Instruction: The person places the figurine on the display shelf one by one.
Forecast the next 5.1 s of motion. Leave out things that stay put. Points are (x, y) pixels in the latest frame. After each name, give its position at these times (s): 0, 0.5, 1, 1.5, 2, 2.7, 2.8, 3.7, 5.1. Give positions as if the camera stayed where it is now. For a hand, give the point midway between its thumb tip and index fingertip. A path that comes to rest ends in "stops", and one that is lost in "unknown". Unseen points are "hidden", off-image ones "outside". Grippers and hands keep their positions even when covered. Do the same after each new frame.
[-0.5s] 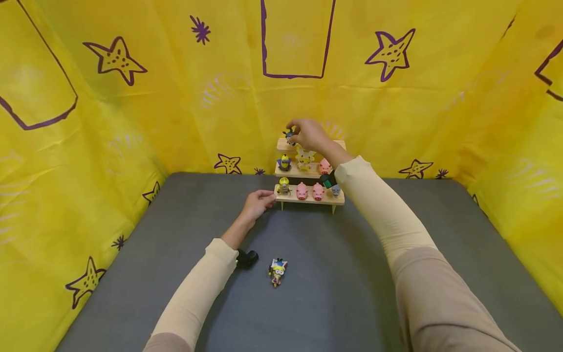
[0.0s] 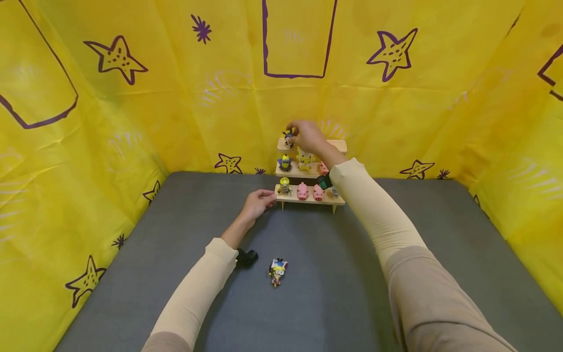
yellow-haired multicolored figurine: (278, 272) (278, 272) (278, 272) (278, 272) (278, 272) (276, 274) (276, 275) (282, 273) (289, 232)
right hand: (283, 134) (282, 136) (285, 131) (279, 157) (275, 206) (268, 273) (269, 276) (279, 281) (285, 238)

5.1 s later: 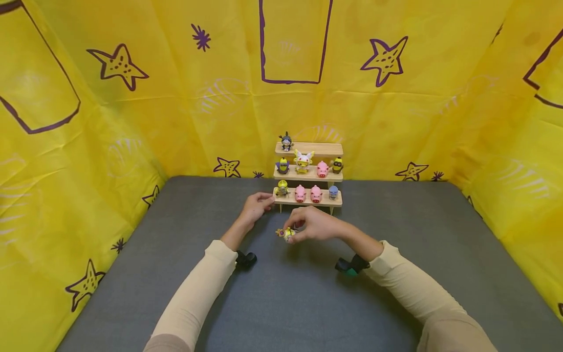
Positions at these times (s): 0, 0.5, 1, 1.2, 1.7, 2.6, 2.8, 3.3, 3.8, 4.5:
yellow-haired multicolored figurine: (287, 234) (294, 211) (299, 190) (300, 179) (310, 153) (314, 139) stops
right hand: (283, 238) (290, 214) (293, 190) (295, 180) (306, 155) (310, 137) (310, 139) (307, 140) (308, 140) (323, 133)

